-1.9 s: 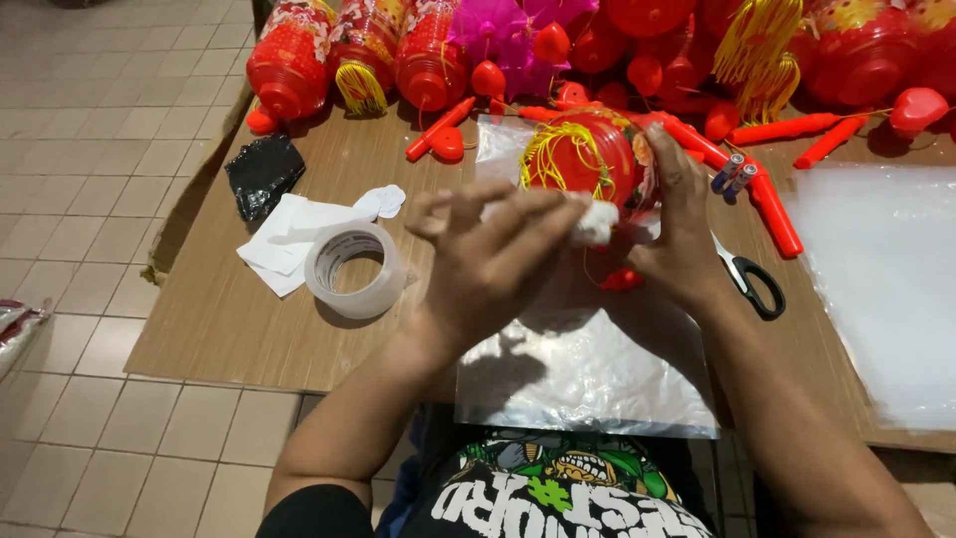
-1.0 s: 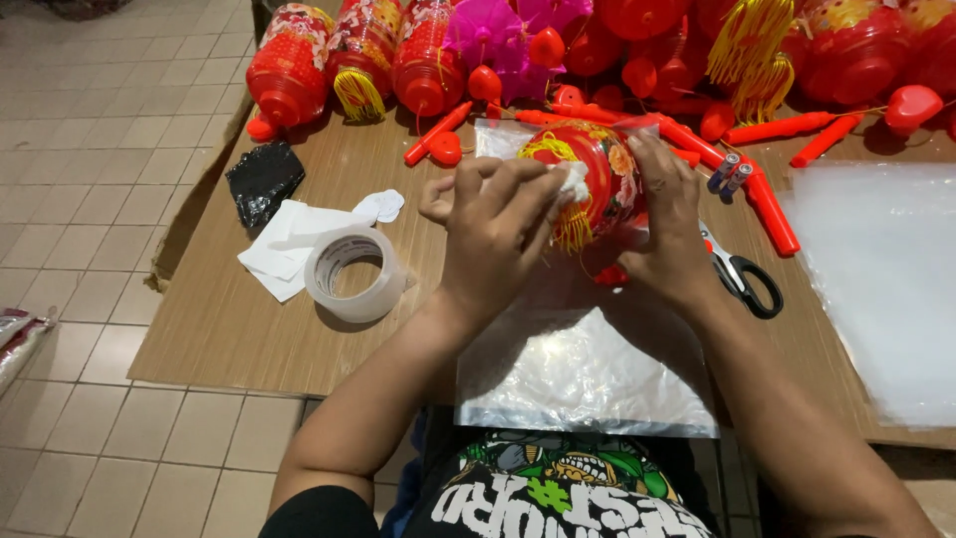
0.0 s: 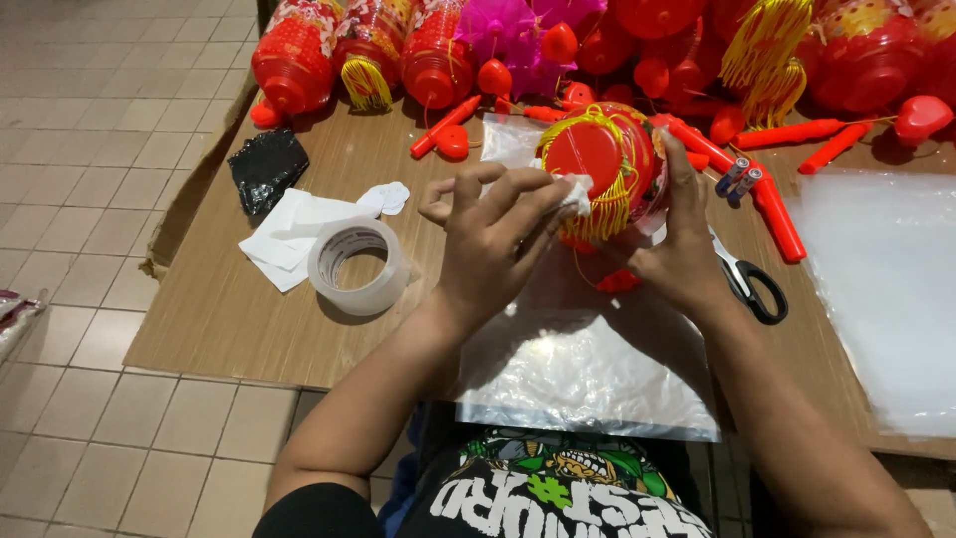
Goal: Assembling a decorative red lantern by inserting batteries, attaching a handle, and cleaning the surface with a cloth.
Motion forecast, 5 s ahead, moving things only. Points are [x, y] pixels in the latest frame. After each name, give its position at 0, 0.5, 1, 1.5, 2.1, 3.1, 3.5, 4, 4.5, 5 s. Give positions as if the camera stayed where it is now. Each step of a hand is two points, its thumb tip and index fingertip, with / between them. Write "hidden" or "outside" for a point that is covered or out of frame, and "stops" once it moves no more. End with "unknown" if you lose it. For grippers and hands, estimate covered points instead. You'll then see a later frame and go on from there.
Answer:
red lantern with yellow tassel and handle: [602, 167] [600, 170] [603, 184] [595, 191] [601, 206] [627, 177] [636, 171] [639, 166] [641, 168] [657, 159]
crumpled white wiping cloth: [575, 193] [602, 234] [597, 192] [578, 164] [588, 175] [599, 193] [612, 204] [650, 250] [598, 192] [620, 218]
left hand: [563, 207]/[561, 183] [584, 237]/[590, 218] [584, 205]/[588, 184] [567, 176]/[566, 150] [582, 205]/[593, 176] [591, 218]/[591, 207] [613, 222]/[612, 218] [632, 265]/[641, 275] [590, 211]/[587, 198] [629, 267]/[620, 249]
right hand: [595, 238]/[665, 136] [596, 241]/[663, 138] [588, 255]/[646, 148] [593, 255]/[640, 150] [589, 273]/[648, 149] [689, 151]/[621, 168] [675, 150]/[617, 165] [688, 139]/[636, 153] [700, 151]/[632, 167] [732, 145]/[664, 169]

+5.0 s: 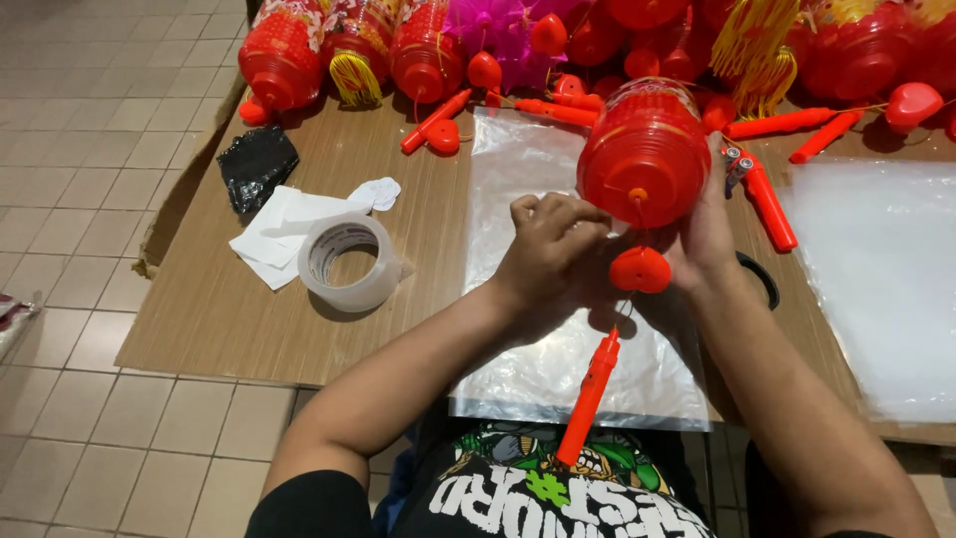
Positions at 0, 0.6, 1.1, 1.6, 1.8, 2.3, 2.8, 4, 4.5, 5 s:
red lantern with yellow tassel and handle: [645, 149] [635, 152] [641, 147] [619, 160] [619, 160] [632, 157] [629, 161] [652, 145] [647, 150] [680, 128]
crumpled white wiping cloth: [609, 210] [636, 241] [572, 180] [608, 201] [630, 202] [641, 211] [599, 164] hidden [606, 189] [604, 225]
left hand: [618, 258]/[609, 241] [633, 291]/[623, 258] [567, 191]/[562, 183] [612, 224]/[609, 220] [637, 249]/[639, 255] [637, 242]/[643, 254] [590, 180]/[593, 168] [624, 242]/[621, 227] [622, 235]/[623, 205] [616, 213]/[610, 209]
right hand: [720, 134]/[652, 159] [712, 134]/[642, 164] [719, 122]/[641, 151] [654, 143]/[594, 157] [648, 142]/[612, 149] [670, 124]/[638, 145] [677, 140]/[634, 156] [732, 130]/[666, 156] [722, 125]/[645, 150] [742, 131]/[669, 129]

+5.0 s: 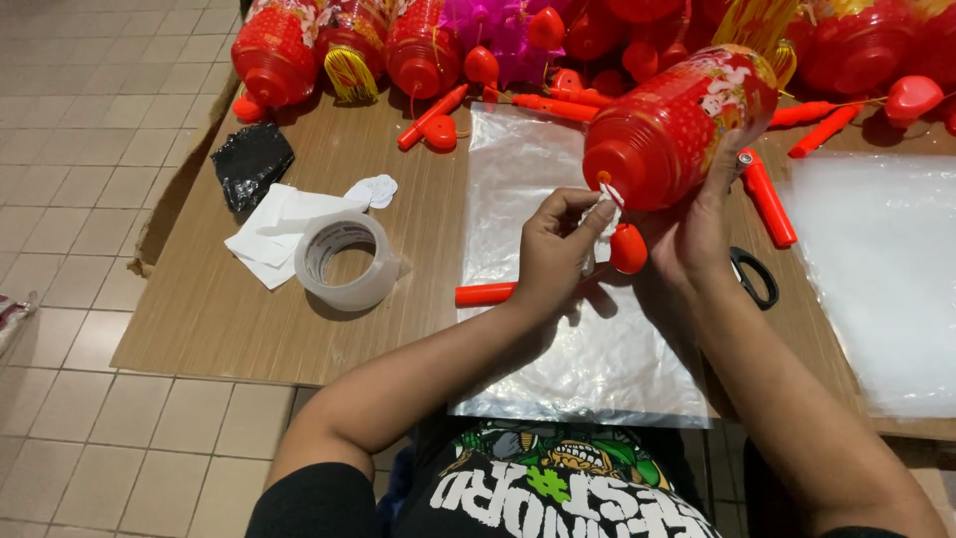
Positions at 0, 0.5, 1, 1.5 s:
red lantern with yellow tassel and handle: [680, 126] [677, 130] [675, 130] [653, 140]
crumpled white wiping cloth: [603, 224] [608, 203] [585, 168] [596, 187]
left hand: [615, 211]/[609, 207] [612, 214]/[608, 208] [586, 195]/[590, 184] [594, 211]/[600, 198]
right hand: [743, 128]/[669, 126] [734, 131]/[673, 127] [740, 126]/[660, 127] [707, 133]/[645, 128]

